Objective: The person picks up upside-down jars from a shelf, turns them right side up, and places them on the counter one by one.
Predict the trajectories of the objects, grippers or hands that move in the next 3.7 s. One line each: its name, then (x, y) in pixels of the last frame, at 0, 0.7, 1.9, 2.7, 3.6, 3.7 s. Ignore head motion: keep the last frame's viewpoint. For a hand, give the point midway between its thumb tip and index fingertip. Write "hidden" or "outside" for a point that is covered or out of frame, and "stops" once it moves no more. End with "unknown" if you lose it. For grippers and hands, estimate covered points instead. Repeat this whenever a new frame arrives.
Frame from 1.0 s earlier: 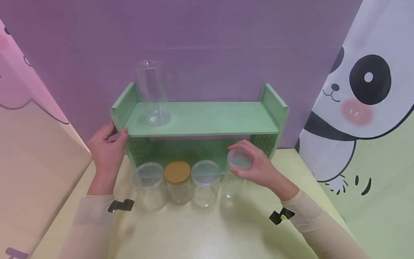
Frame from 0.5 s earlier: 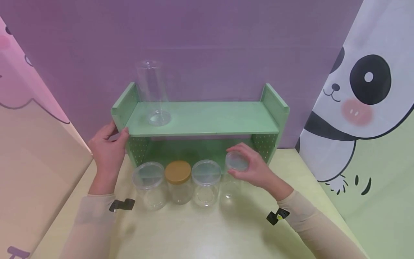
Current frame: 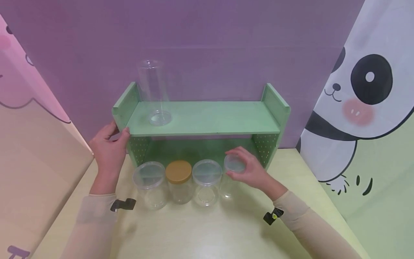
right hand: (220, 163) (219, 162) (246, 148) (276, 127) stops

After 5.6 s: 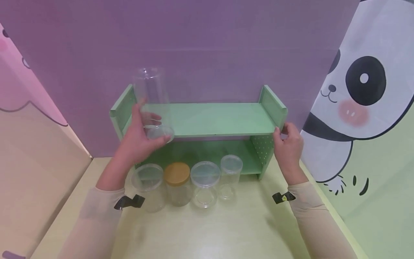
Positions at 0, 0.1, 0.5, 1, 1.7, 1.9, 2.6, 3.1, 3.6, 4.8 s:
tall clear jar: (154, 106) (155, 109) (172, 130) (192, 152) (202, 170) (205, 172) (212, 181) (216, 178) (210, 174) (198, 179)
left hand: (155, 117) (157, 121) (173, 141) (189, 162) (197, 177) (200, 182) (207, 189) (200, 190) (187, 182) (174, 163)
right hand: (271, 128) (271, 128) (271, 128) (271, 128) (262, 131) (237, 135) (201, 164) (213, 160) (226, 163) (212, 188)

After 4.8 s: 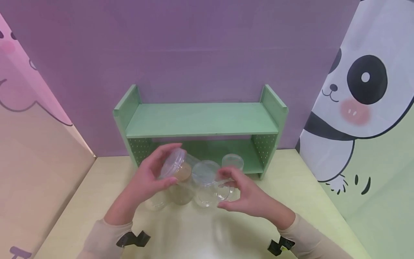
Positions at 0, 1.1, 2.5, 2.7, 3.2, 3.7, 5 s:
tall clear jar: (199, 178) (203, 187) (207, 187) (207, 187) (209, 186) (211, 186) (236, 178)
left hand: (175, 161) (200, 166) (204, 168) (205, 168) (178, 152) (117, 128) (123, 126)
right hand: (213, 187) (196, 196) (199, 183) (199, 183) (201, 182) (204, 183) (229, 176)

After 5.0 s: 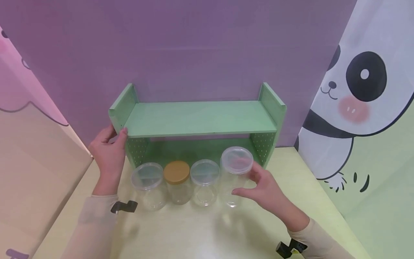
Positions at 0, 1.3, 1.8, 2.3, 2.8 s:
tall clear jar: (234, 177) (253, 173) (251, 175) stops
right hand: (228, 175) (245, 167) (244, 172) stops

